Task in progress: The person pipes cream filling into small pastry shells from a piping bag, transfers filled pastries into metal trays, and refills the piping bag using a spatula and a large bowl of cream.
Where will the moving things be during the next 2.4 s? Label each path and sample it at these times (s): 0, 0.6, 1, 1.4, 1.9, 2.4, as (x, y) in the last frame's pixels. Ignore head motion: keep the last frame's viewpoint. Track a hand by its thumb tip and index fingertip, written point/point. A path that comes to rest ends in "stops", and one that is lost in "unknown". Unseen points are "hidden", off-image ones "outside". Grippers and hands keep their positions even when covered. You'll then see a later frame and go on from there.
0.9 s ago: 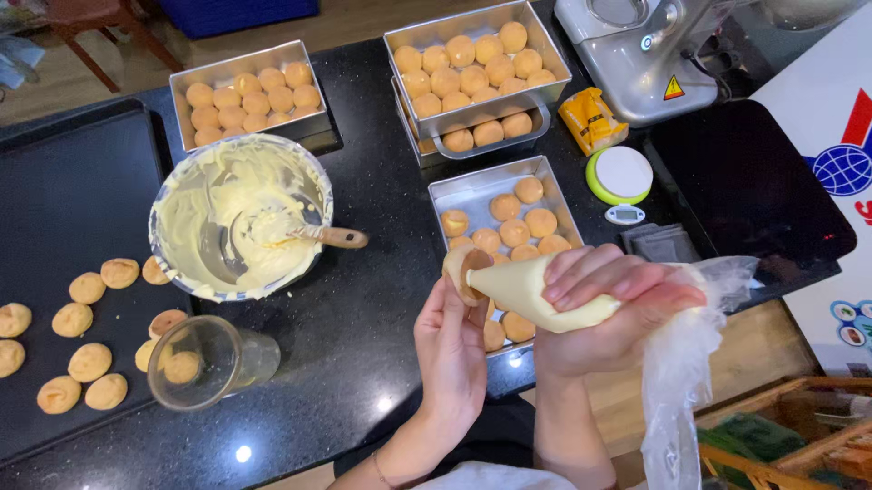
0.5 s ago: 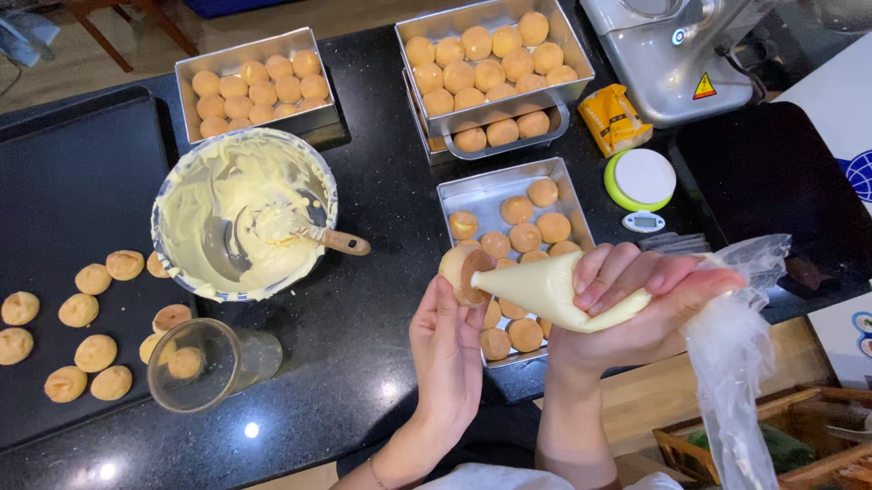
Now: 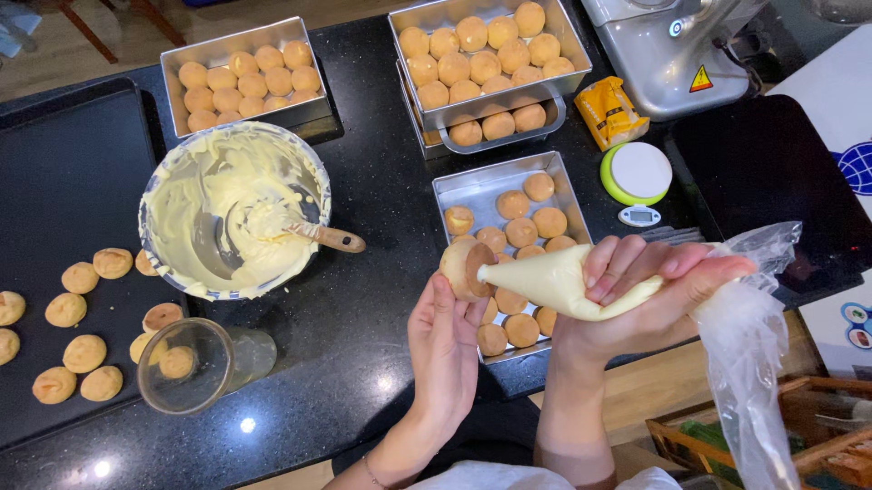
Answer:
piping bag of cream: (597, 282) (582, 264) (582, 243) (646, 245) (675, 250) (674, 255)
small round pastry shell: (467, 269) (479, 251) (474, 236) (455, 200) hidden hidden
left hand: (438, 278)/(467, 252) (448, 233)/(483, 219) (441, 217)/(473, 201) (434, 184)/(465, 174) (504, 206)/(491, 195) (529, 205)/(518, 189)
right hand: (747, 285)/(663, 270) (704, 268)/(635, 254) (684, 227)/(623, 228) (781, 226)/(721, 221) (815, 233)/(755, 230) (781, 218)/(763, 205)

